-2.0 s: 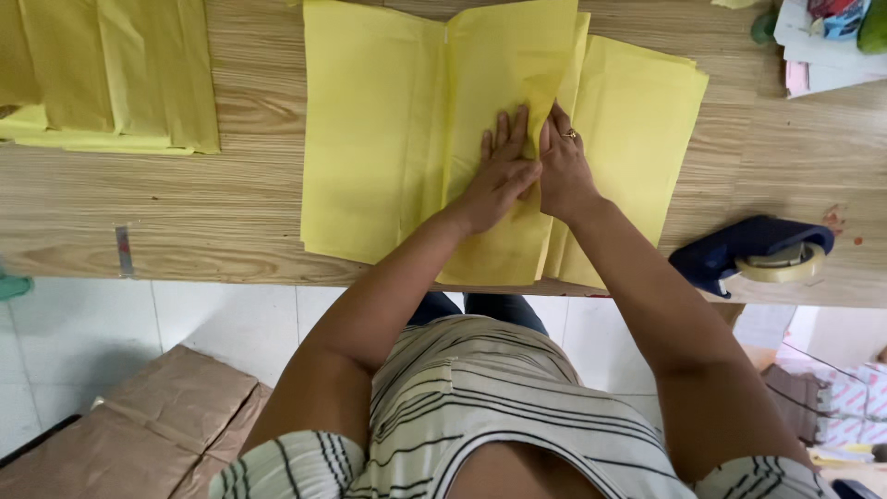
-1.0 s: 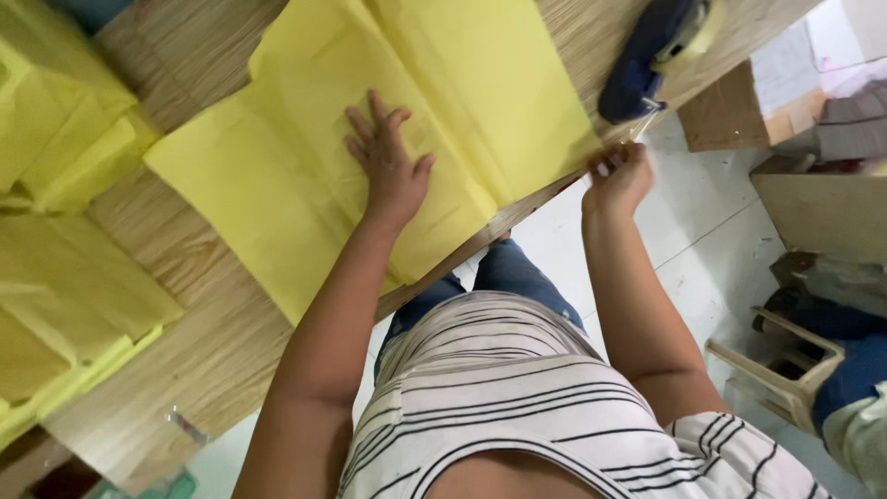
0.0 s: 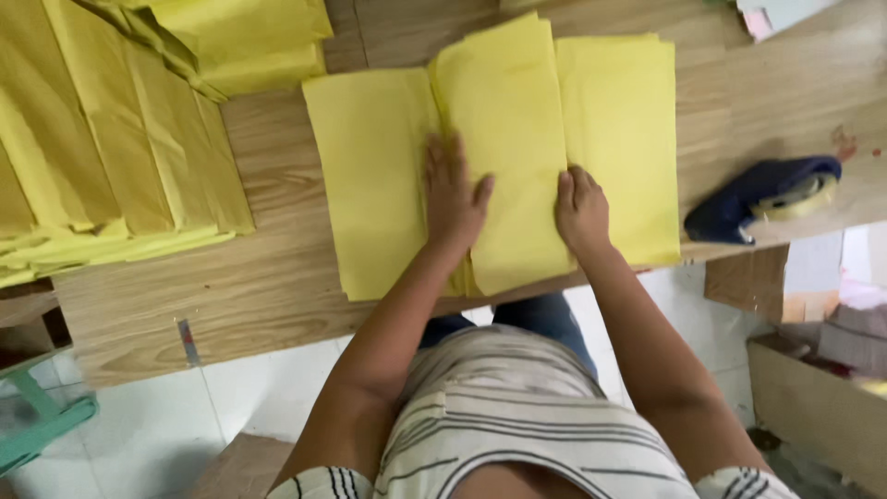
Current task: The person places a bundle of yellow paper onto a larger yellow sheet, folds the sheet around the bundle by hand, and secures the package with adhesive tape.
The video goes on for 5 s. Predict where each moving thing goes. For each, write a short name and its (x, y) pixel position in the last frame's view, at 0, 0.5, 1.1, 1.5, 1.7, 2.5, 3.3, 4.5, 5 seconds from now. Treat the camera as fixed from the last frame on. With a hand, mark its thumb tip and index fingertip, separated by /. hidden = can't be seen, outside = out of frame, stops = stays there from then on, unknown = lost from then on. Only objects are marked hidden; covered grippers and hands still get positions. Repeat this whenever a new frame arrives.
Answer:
yellow paper-wrapped package: (506, 159) (498, 163) (496, 142) (497, 173) (498, 174) (514, 188) (518, 188) (529, 177) (514, 171)
left hand: (497, 179)/(464, 135) (484, 57)/(458, 35) (464, 80)/(454, 84) (476, 94)/(466, 77) (477, 78)/(462, 55) (489, 105)/(481, 101) (482, 100)/(476, 59) (523, 132)/(496, 120) (495, 163)/(457, 117)
right hand: (563, 168)/(565, 168) (517, 80)/(524, 61) (515, 80)/(524, 66) (510, 76)/(508, 44) (493, 100)/(492, 83) (694, 192)/(738, 188) (587, 123)/(579, 127) (473, 232)/(492, 235) (531, 166)/(580, 125)

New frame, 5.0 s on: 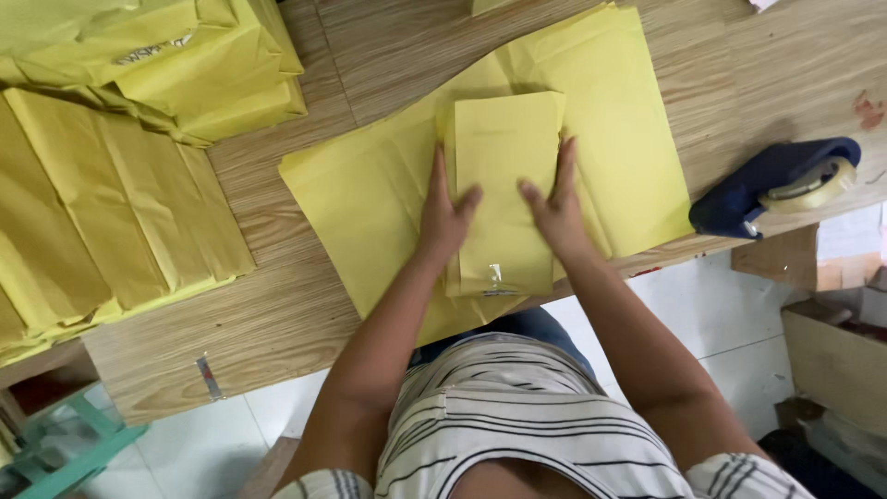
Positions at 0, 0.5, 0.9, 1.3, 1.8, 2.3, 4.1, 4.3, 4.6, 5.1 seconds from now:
yellow paper-wrapped package: (504, 194) (499, 209) (497, 214) (497, 229) (495, 231) (499, 232) (382, 269) (318, 268) (3, 247) outside
left hand: (483, 190)/(441, 146) (487, 135)/(481, 133) (490, 139)/(480, 129) (491, 164)/(484, 158) (489, 160)/(481, 158) (484, 161)/(479, 117) (355, 326)/(304, 295) (233, 414)/(175, 360) outside outside
right hand: (522, 186)/(570, 138) (524, 128)/(536, 106) (512, 145)/(521, 141) (585, 157)/(603, 140) (780, 230)/(762, 233) (552, 131)/(545, 138) unknown

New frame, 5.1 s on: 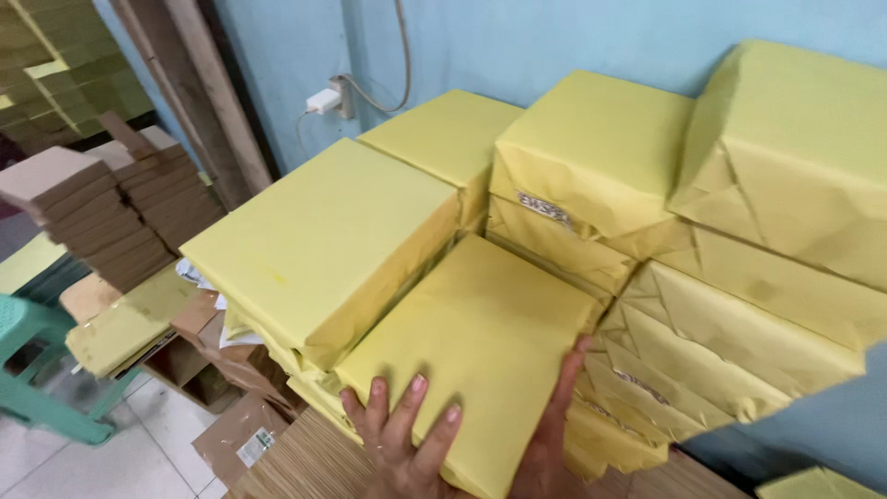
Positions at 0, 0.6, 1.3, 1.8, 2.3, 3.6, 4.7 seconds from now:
yellow paper-wrapped package: (468, 353) (453, 326) (486, 379) (486, 379) (486, 379) hidden hidden
left hand: (470, 439)/(460, 410) outside/(461, 465) outside outside/(777, 484) (834, 492)/(785, 456) outside outside/(721, 494)
right hand: (525, 393)/(530, 334) outside outside outside outside outside outside

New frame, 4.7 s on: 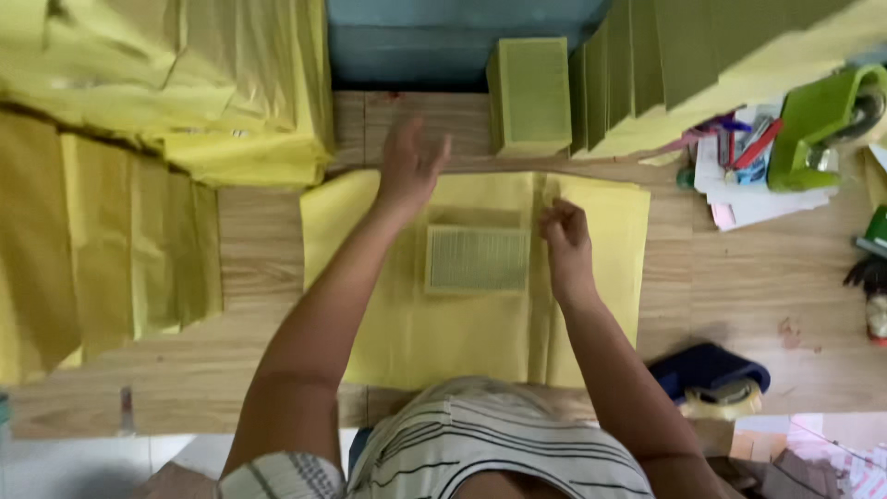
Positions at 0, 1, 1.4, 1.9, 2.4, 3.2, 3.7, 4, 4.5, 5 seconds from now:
large yellow wrapping sheet: (474, 312) (474, 312) (474, 312) (474, 312) (474, 312) (474, 312) (551, 337) (496, 326) (474, 322) (468, 312)
bundle of yellow printed paper: (477, 259) (477, 259) (477, 259) (477, 259) (488, 249) (459, 223) stops
bundle of yellow printed paper: (531, 94) (513, 189) (482, 323) (481, 304) (466, 299) stops
left hand: (451, 148)/(426, 126) (505, 288)/(430, 227) (440, 367)/(422, 336) (441, 318)/(421, 281) (491, 229)/(477, 219) (532, 325)/(512, 266) (508, 310)/(492, 265) (460, 307)/(458, 295) (464, 297)/(449, 317) (577, 441)/(595, 422)
right hand: (539, 219)/(547, 207) (554, 280)/(547, 257) (509, 366)/(518, 334) (510, 335)/(529, 293) (467, 394)/(462, 371) (585, 367)/(628, 367) (592, 361)/(633, 355) (495, 380)/(495, 369) (474, 338)/(494, 289) (480, 343)/(474, 249)

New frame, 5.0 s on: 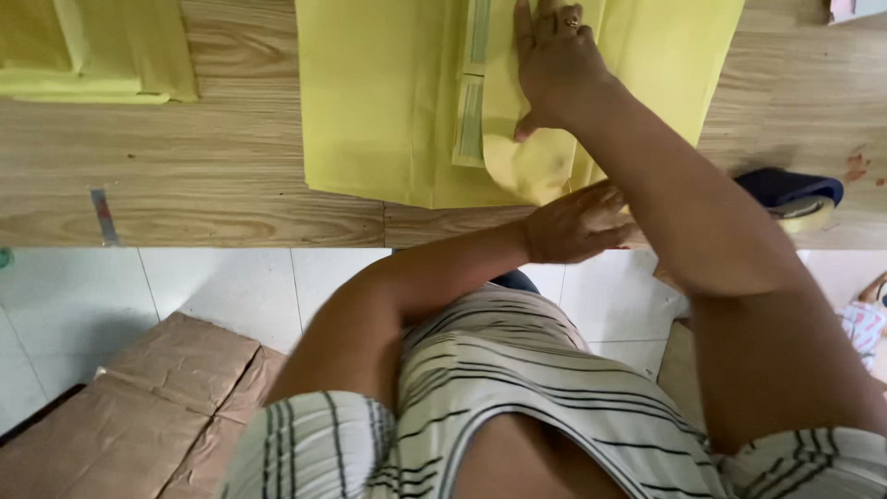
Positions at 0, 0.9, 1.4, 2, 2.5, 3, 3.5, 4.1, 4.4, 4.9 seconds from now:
dark blue tape dispenser: (787, 198) (787, 198) (787, 198) (787, 198) (768, 206) (807, 87) (797, 99) stops
large yellow wrapping sheet: (510, 90) (502, 85) (501, 62) (514, 57) (520, 66) (518, 59) (516, 72) (520, 52) (523, 56) (520, 62)
left hand: (624, 243)/(655, 217) (320, 142)/(317, 129) (501, 109)/(490, 109) (554, 113)/(561, 118) (542, 139)/(577, 89) (544, 144)/(573, 82) (551, 149)/(571, 32) (547, 144)/(562, 51) (489, 204)/(515, 177) (461, 68)/(440, 32)
right hand: (516, 143)/(522, 5) (510, 145)/(522, 2) (495, 137)/(522, 3) (484, 210)/(487, 164) (731, 208)/(724, 227) (805, 102)/(806, 117) (647, 112)/(655, 129) (610, 68)/(642, 75) (548, 138)/(574, 127) (556, 123)/(568, 97)

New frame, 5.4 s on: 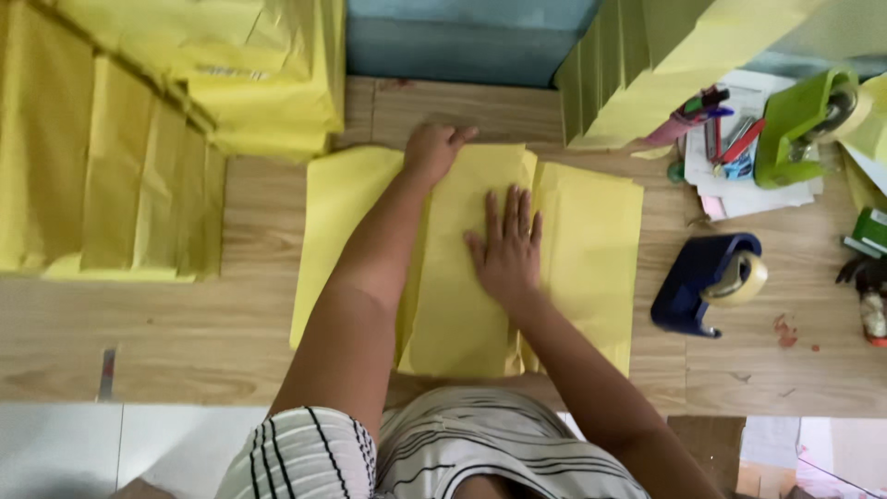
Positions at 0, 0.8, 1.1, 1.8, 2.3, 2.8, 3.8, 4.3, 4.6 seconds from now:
large yellow wrapping sheet: (471, 256) (473, 242) (474, 253) (469, 266) (484, 263) (492, 290) (474, 284) (479, 299) (488, 284)
left hand: (475, 125)/(456, 143) (474, 184)/(469, 175) (474, 191)/(469, 175) (476, 192)/(468, 189) (478, 222)/(475, 219) (490, 223)/(488, 215) (467, 220)/(483, 207) (481, 212)/(471, 208) (478, 240)/(491, 205)
right hand: (466, 234)/(491, 193) (493, 189)/(511, 165) (501, 182)/(508, 159) (482, 216)/(490, 210) (639, 259)/(664, 253) (711, 353)/(706, 362) (488, 209)/(477, 227) (482, 217)/(482, 242) (444, 286)/(455, 308)

